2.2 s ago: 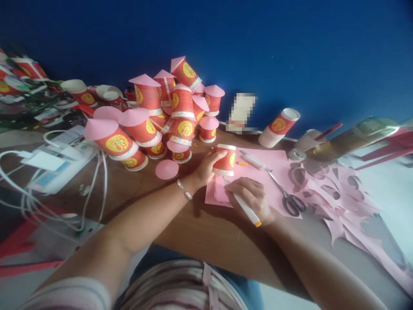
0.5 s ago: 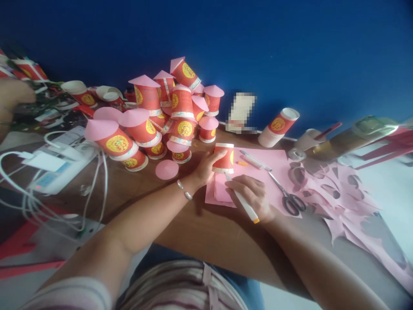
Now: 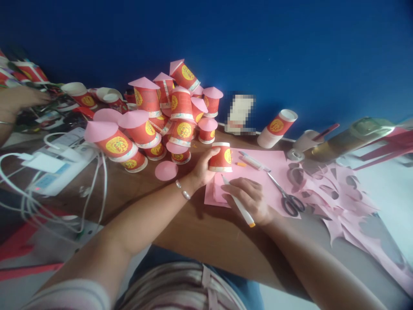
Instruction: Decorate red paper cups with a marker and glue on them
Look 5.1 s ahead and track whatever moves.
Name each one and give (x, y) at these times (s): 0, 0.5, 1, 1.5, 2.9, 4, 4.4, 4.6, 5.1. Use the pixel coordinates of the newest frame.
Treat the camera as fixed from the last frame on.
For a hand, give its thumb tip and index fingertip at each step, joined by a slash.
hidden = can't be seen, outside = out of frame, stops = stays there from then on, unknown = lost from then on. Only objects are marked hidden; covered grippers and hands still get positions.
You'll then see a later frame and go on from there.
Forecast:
white marker with orange end: (239, 203) (244, 200) (245, 199) (244, 200) (239, 183) (250, 199) (249, 197) stops
left hand: (218, 148)/(224, 149) (226, 152)/(226, 154) (229, 153)/(227, 156) (230, 152)/(227, 156) (227, 153)/(231, 154) (224, 151)/(227, 152) (227, 154)/(226, 155) stops
right hand: (225, 194)/(222, 189) (229, 188)/(227, 188) (229, 188)/(229, 188) (229, 188)/(228, 188) (239, 180)/(227, 174) (234, 186)/(233, 186) (233, 185)/(235, 189) stops

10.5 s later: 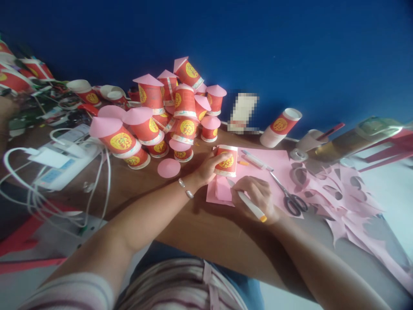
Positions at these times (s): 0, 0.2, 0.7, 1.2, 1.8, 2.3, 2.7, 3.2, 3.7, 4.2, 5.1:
white marker with orange end: (249, 202) (249, 202) (251, 178) (246, 177) (254, 187) (252, 187) (255, 186) (256, 186) (256, 185) (255, 190) (255, 192)
left hand: (231, 153)/(227, 154) (231, 153)/(228, 154) (227, 149)/(229, 151) (227, 146)/(228, 152) (229, 149)/(230, 152) stops
right hand: (235, 189)/(235, 195) (235, 189)/(235, 195) (241, 175)/(237, 169) (243, 175)/(233, 173) (237, 180)/(239, 180) (235, 180)/(239, 183) (238, 177)/(241, 182) (240, 176)/(242, 179) (240, 176)/(241, 179) (238, 180)/(241, 181) (238, 181)/(238, 181)

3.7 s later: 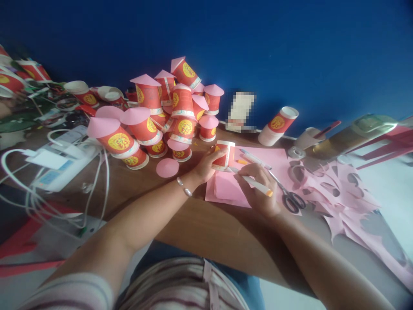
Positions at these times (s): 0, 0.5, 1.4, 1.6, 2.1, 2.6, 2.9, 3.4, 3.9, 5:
white marker with orange end: (254, 183) (252, 188) (253, 190) (253, 189) (252, 188) (251, 190) stops

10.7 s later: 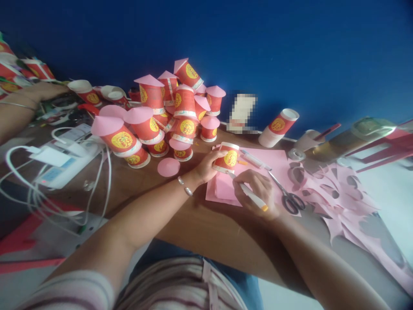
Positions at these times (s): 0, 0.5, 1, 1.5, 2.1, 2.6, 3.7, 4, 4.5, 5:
white marker with orange end: (251, 195) (249, 195) (252, 196) (250, 195) (250, 194) (250, 196) (238, 195) (237, 197) (249, 195) (249, 196)
right hand: (238, 181)/(235, 186) (238, 182)/(236, 188) (239, 182)/(238, 189) (237, 182)/(235, 188) (238, 180)/(236, 186) (237, 183)/(234, 184) (230, 190)/(224, 183) (229, 191)/(222, 185) (234, 184)/(235, 185) (234, 183)/(233, 184)

